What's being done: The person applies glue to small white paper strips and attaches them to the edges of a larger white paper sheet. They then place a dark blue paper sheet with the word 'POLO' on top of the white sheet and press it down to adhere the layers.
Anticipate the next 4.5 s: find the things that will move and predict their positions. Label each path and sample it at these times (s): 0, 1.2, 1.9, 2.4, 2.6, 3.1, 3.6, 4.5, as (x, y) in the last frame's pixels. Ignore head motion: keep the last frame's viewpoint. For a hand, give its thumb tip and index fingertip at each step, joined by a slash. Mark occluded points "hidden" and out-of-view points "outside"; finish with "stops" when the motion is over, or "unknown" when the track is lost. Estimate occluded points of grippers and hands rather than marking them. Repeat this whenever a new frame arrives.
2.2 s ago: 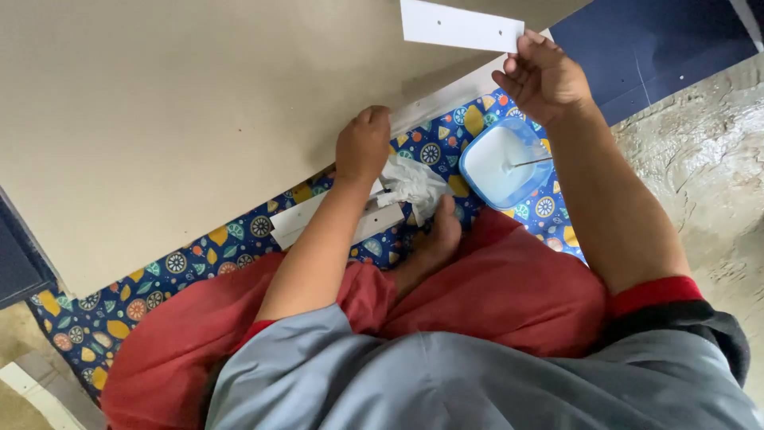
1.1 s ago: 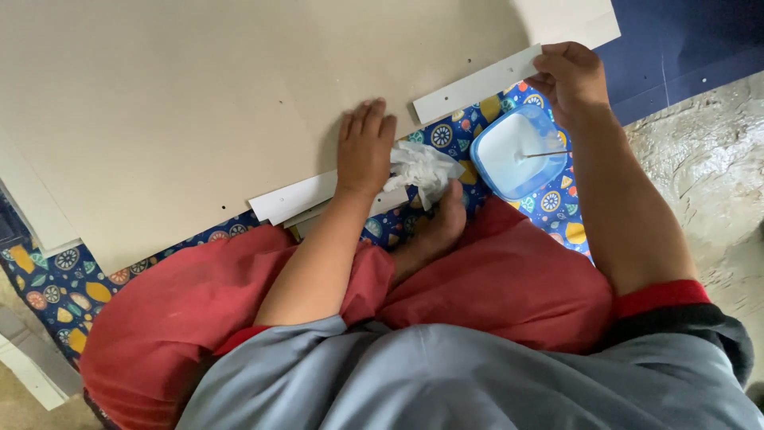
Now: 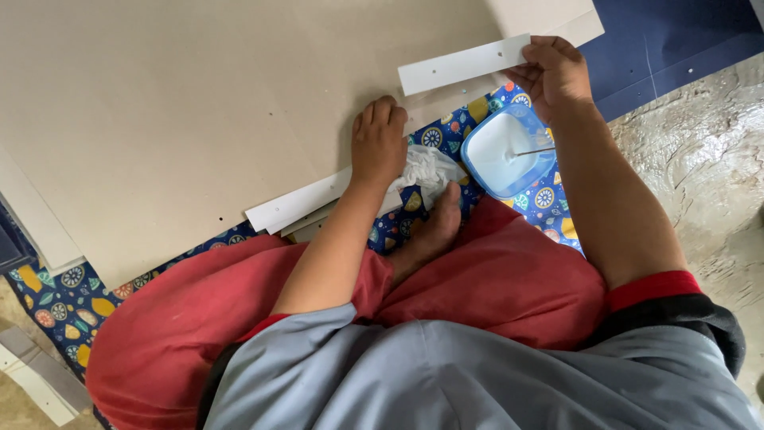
white paper strip with two holes: (466, 64) (434, 71) (442, 99) (437, 103) (435, 103) (427, 110) (427, 110) (496, 38)
large off-white paper sheet: (239, 112) (237, 120) (223, 126) (224, 126) (223, 126) (225, 125) (227, 123) (231, 123)
left hand: (401, 135)/(401, 118) (412, 129)/(417, 127) (372, 129)/(390, 131) (386, 131)/(392, 134) (379, 129)/(393, 134) (385, 131)/(394, 136) (384, 131)/(394, 137) (361, 134)/(396, 135)
right hand: (531, 50)/(530, 41) (498, 54)/(497, 45) (499, 72)/(503, 65) (490, 78)/(495, 70) (492, 79)/(495, 71) (481, 88)/(483, 80) (481, 91)/(484, 82) outside

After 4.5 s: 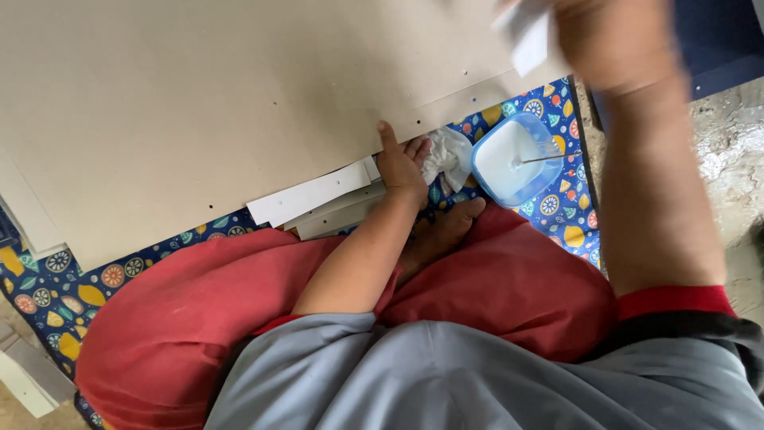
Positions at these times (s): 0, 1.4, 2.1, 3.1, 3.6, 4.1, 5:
white paper strip with two holes: (529, 36) (446, 117) (442, 112) (449, 119) (438, 111) stops
left hand: (376, 126)/(410, 129) (397, 125)/(408, 127) (403, 125)/(410, 128) (392, 124)/(414, 133) (401, 124)/(411, 129) stops
right hand: outside (485, 124)/(477, 88) (479, 113)/(464, 90) (479, 125)/(466, 99) (472, 117)/(459, 92) (471, 116)/(460, 91) (483, 108)/(479, 86)

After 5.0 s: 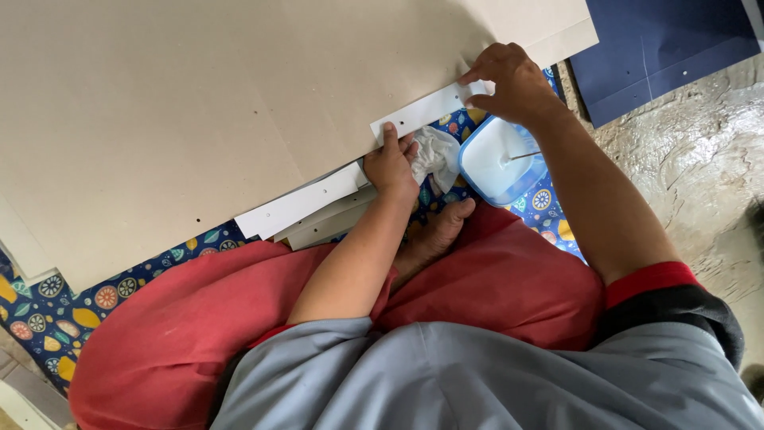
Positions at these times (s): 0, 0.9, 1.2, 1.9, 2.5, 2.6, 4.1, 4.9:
left hand: (386, 126)/(398, 129) (408, 128)/(407, 110) (403, 128)/(402, 119) (403, 130)/(403, 120) (401, 130)/(401, 119) (401, 130)/(401, 119) (400, 125)/(405, 110) (402, 130)/(408, 108)
right hand: (471, 106)/(466, 84) (475, 101)/(467, 79) (476, 100)/(467, 79) (476, 100)/(467, 81) (473, 99)/(465, 79) (474, 99)/(465, 79) (453, 112)/(447, 88) (441, 126)/(430, 97)

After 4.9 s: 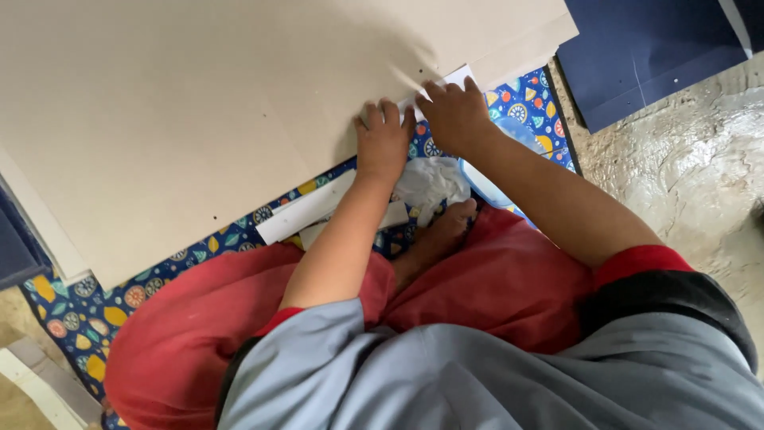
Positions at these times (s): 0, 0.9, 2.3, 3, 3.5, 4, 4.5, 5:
white paper strip with two holes: (421, 102) (419, 107) (414, 123) (418, 122) stops
left hand: (399, 127)/(403, 105) (382, 139)/(390, 125) (371, 153)/(375, 146) (374, 151)/(375, 139) (383, 143)/(384, 139) stops
right hand: (437, 121)/(424, 93) (446, 121)/(424, 96) (417, 139)/(400, 133) (421, 140)/(401, 132) (470, 118)/(460, 96) (459, 110)/(455, 104) stops

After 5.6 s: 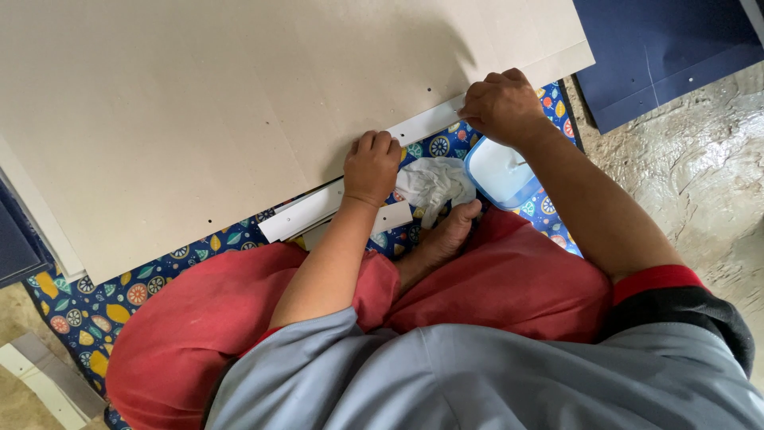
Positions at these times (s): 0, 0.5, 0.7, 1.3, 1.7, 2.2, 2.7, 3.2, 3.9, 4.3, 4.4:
white paper strip with two holes: (430, 122) (430, 121) (429, 119) (430, 113) (429, 113) (438, 108) (441, 107) (436, 99) stops
white paper strip with two holes: (315, 209) (315, 209) (315, 209) (315, 209) (315, 209) (315, 209) (315, 209) (315, 209) (330, 215) (351, 230) (347, 238)
left hand: (391, 150)/(393, 146) (390, 150)/(394, 142) (390, 147)/(393, 141) (395, 137)/(398, 129) (395, 136)/(397, 132) (396, 139)/(398, 132) (397, 153)/(406, 127) (273, 216)/(273, 200) (295, 238)/(298, 235) (313, 258)/(319, 240) (310, 250)/(316, 235)
right hand: (472, 118)/(464, 112) (466, 123)/(469, 110) (463, 111)/(453, 98) (443, 120)/(432, 113) (456, 107)/(445, 101) (492, 96)/(497, 95) (502, 113)/(477, 87) (411, 189)/(415, 176) (395, 218)/(396, 200) (386, 209)/(384, 202) (395, 204)/(393, 199)

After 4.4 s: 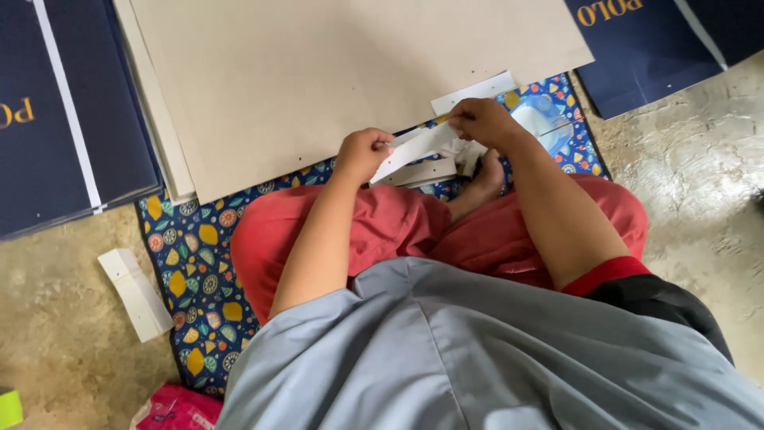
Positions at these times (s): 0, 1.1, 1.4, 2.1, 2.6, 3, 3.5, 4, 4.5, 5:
white paper strip with two holes: (414, 149) (480, 95) (462, 89) (466, 93) (466, 95) (470, 93) (470, 91) (472, 88) (493, 56) (447, 90)
thin glue applicator stick: (554, 129) (558, 98) (546, 103) (528, 106) (532, 107) (527, 100) (524, 100) (527, 100) (531, 65) (484, 70)
left hand: (387, 152)/(392, 142) (474, 123)/(462, 104) (471, 117)/(466, 110) (468, 120)/(458, 106) (469, 122)/(459, 106) (471, 120)/(459, 104) (470, 120)/(461, 99) (471, 121)/(465, 97) (470, 108)/(479, 64) (413, 140)/(429, 101)
right hand: (455, 121)/(452, 119) (563, 95)/(567, 84) (548, 98)/(552, 94) (546, 88)/(556, 91) (549, 84)/(558, 93) (549, 84)/(557, 89) (546, 87)/(554, 89) (552, 86)/(559, 88) (567, 50)/(591, 48) (510, 67)/(537, 73)

